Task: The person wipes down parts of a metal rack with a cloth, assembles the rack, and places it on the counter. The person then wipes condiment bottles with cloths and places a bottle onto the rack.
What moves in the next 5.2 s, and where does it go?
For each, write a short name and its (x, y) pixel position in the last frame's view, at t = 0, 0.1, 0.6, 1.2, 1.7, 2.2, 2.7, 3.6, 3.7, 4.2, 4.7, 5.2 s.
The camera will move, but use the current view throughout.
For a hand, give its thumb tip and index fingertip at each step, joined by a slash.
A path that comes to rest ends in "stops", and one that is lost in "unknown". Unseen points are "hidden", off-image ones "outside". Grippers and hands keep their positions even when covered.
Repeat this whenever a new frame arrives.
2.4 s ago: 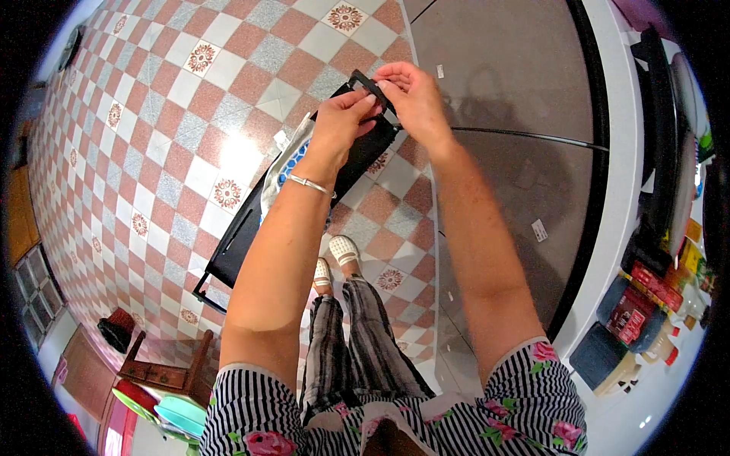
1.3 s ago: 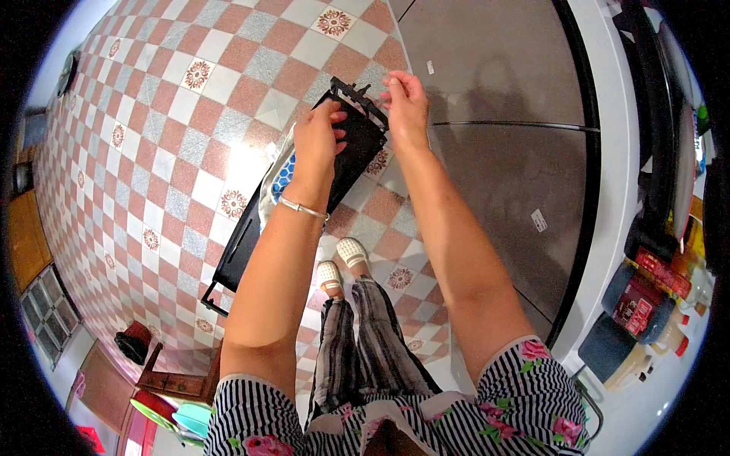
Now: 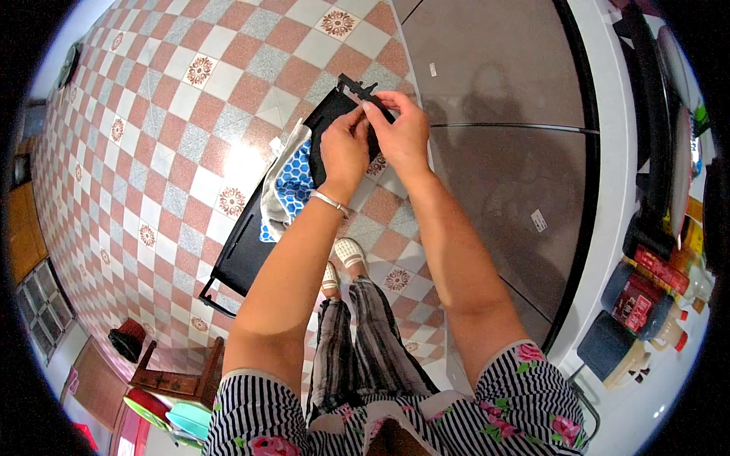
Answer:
black three-tier metal rack: (299, 192) (299, 192) (299, 192) (287, 201) (286, 199) (311, 174) (309, 186) (305, 184) (300, 184) (308, 187) stops
blue and white patterned cloth: (287, 185) (287, 185) (287, 185) (304, 161) (258, 204) (244, 257) (381, 162) (369, 136) (362, 145) (342, 173) (324, 200) (292, 240)
left hand: (366, 122)/(360, 109) (365, 130)/(357, 111) (274, 259)/(262, 241) (215, 283)/(215, 276) (212, 278)/(213, 273) (211, 276)/(217, 278) (210, 276)/(220, 286) (210, 273)/(225, 293) (208, 274)/(223, 293) (212, 272)/(229, 292) stops
right hand: (369, 105)/(378, 95) (371, 108)/(380, 98) (286, 223)/(282, 182) (319, 154)/(326, 125) (295, 192)/(284, 173) (264, 251)/(250, 237) (375, 168)/(391, 147) (348, 141)/(357, 127) (333, 155)/(339, 143) (273, 243)/(270, 236) (325, 176)/(329, 170) (288, 250)/(287, 244)

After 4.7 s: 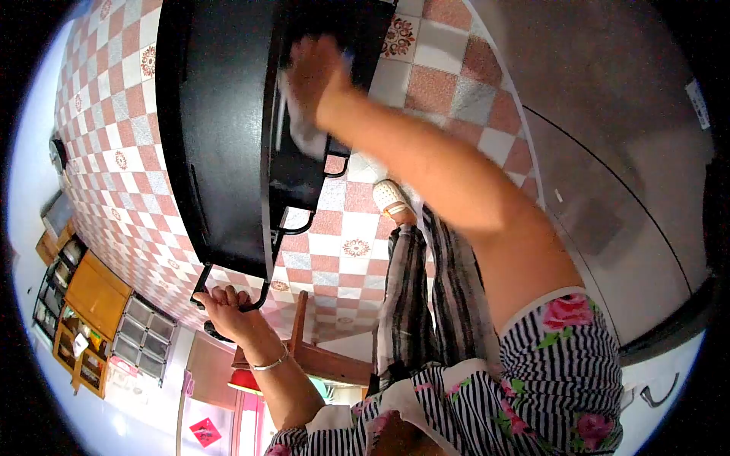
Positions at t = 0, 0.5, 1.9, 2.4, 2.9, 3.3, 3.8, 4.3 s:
black three-tier metal rack: (262, 114) (264, 109) (255, 126) (253, 106) (264, 109) (269, 109) (272, 102) (279, 93)
blue and white patterned cloth: (306, 120) (291, 195) hidden (289, 110) outside outside (457, 38) (358, 53)
left hand: (192, 291)/(217, 303) (189, 293)/(217, 306) (195, 292)/(221, 306) (193, 294)/(221, 304) (194, 295)/(222, 307) (194, 296)/(221, 307) (195, 292)/(222, 307) (202, 304)/(204, 289)
right hand: (304, 83)/(308, 71) (301, 203)/(299, 194) (269, 248)/(266, 238) (276, 144)/(261, 139) (319, 6)/outside outside (456, 46)/(462, 38) (350, 45)/(364, 19)

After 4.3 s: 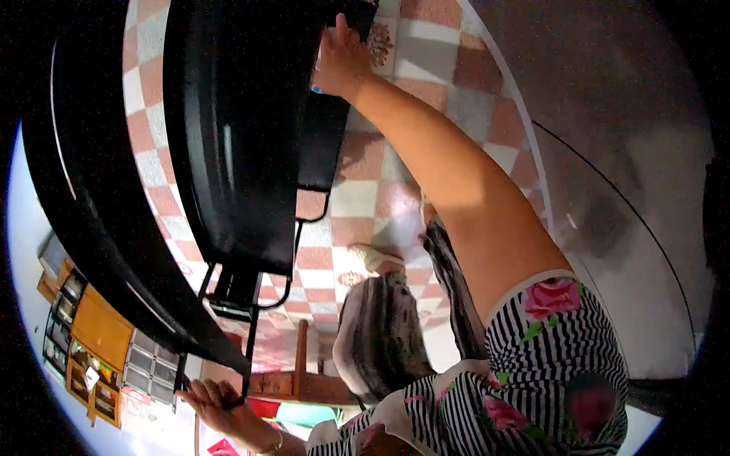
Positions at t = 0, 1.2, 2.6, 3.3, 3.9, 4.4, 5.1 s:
black three-tier metal rack: (228, 142) (207, 119) (200, 126) (221, 118) (221, 136) (224, 151) (194, 166)
blue and white patterned cloth: (319, 74) (284, 151) (307, 51) (292, 106) (304, 150) (329, 126) (318, 173)
left hand: (187, 397)/(186, 379) (179, 401)/(186, 381) (179, 403)/(172, 390) (178, 401)/(188, 387) (186, 405)/(168, 384) (185, 412)/(177, 390) (182, 396)/(188, 386)
right hand: (308, 65)/(322, 28) (292, 165)/(285, 166) (312, 66)/(316, 63) (281, 77)/(283, 62) (302, 177)/(283, 170) (327, 110)/(322, 108) (314, 162)/(298, 144)

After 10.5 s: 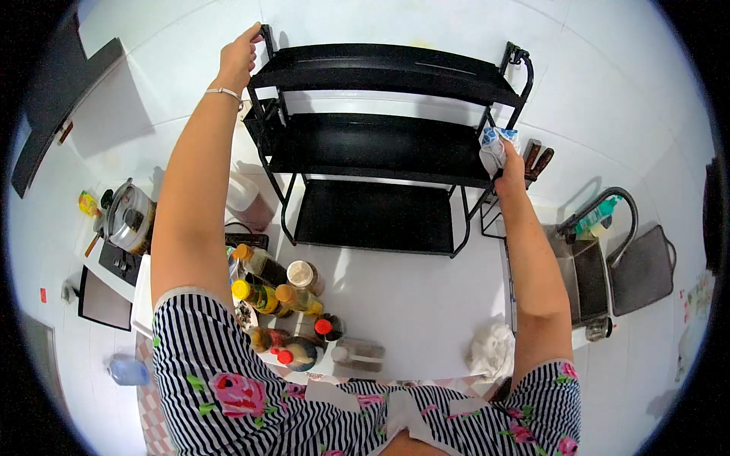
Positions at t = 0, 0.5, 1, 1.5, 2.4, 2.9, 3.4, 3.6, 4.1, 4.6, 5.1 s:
blue and white patterned cloth: (495, 148) (493, 146) (525, 154) (469, 212) (489, 319) (495, 333) (486, 329) (492, 341) stops
white-capped jug of dark sauce: (359, 355) (359, 355) (359, 355) (359, 355) (359, 355) (359, 355) (359, 355) (359, 355) (362, 360) (392, 366) (448, 362)
left hand: (258, 25)/(263, 39) (239, 36)/(223, 52) (405, 187)/(361, 147) (361, 399)/(311, 363) (393, 411)/(378, 397) (388, 374)/(371, 359) (327, 401)/(330, 391) (317, 404)/(322, 395) (316, 392)/(331, 383) (349, 358)/(392, 359) (338, 354)/(378, 355)
right hand: (502, 137)/(495, 135) (498, 136)/(503, 134) (537, 152)/(543, 155) (477, 220)/(491, 195) (508, 314)/(503, 312) (502, 336)/(505, 323) (478, 347)/(483, 325) (418, 366)/(416, 344) (371, 360)/(377, 359) (422, 376)/(422, 382) (518, 351)/(510, 364)

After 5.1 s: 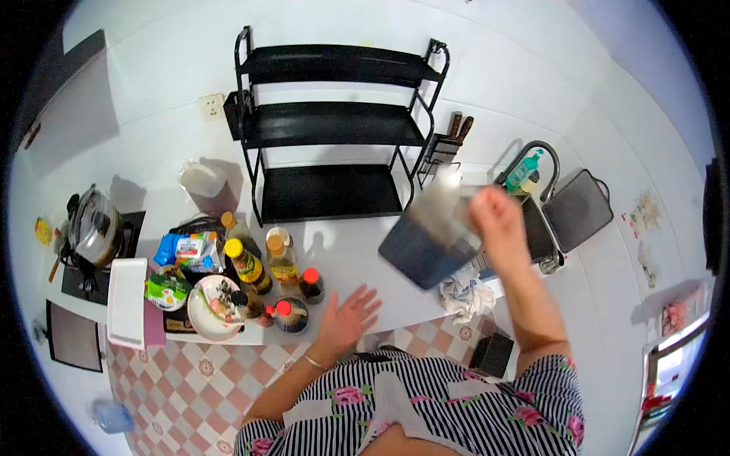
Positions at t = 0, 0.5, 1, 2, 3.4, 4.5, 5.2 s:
white-capped jug of dark sauce: (431, 237) (438, 19) (417, 35) (419, 43) (416, 49) stops
small dark bottle with red cap: (311, 285) (311, 285) (311, 285) (311, 285) (311, 285) (311, 283) (359, 240)
left hand: (332, 290)/(366, 286) (317, 322)/(334, 315) (297, 350)/(306, 338) (291, 339)/(306, 331) (297, 359)/(307, 351) (297, 372)/(308, 363) (300, 369)/(311, 361)
right hand: (475, 197)/(475, 216) outside (433, 3)/(437, 11) (419, 17)/(433, 17) (390, 199)/(386, 195) (311, 284)/(312, 273) (358, 233)/(364, 226)

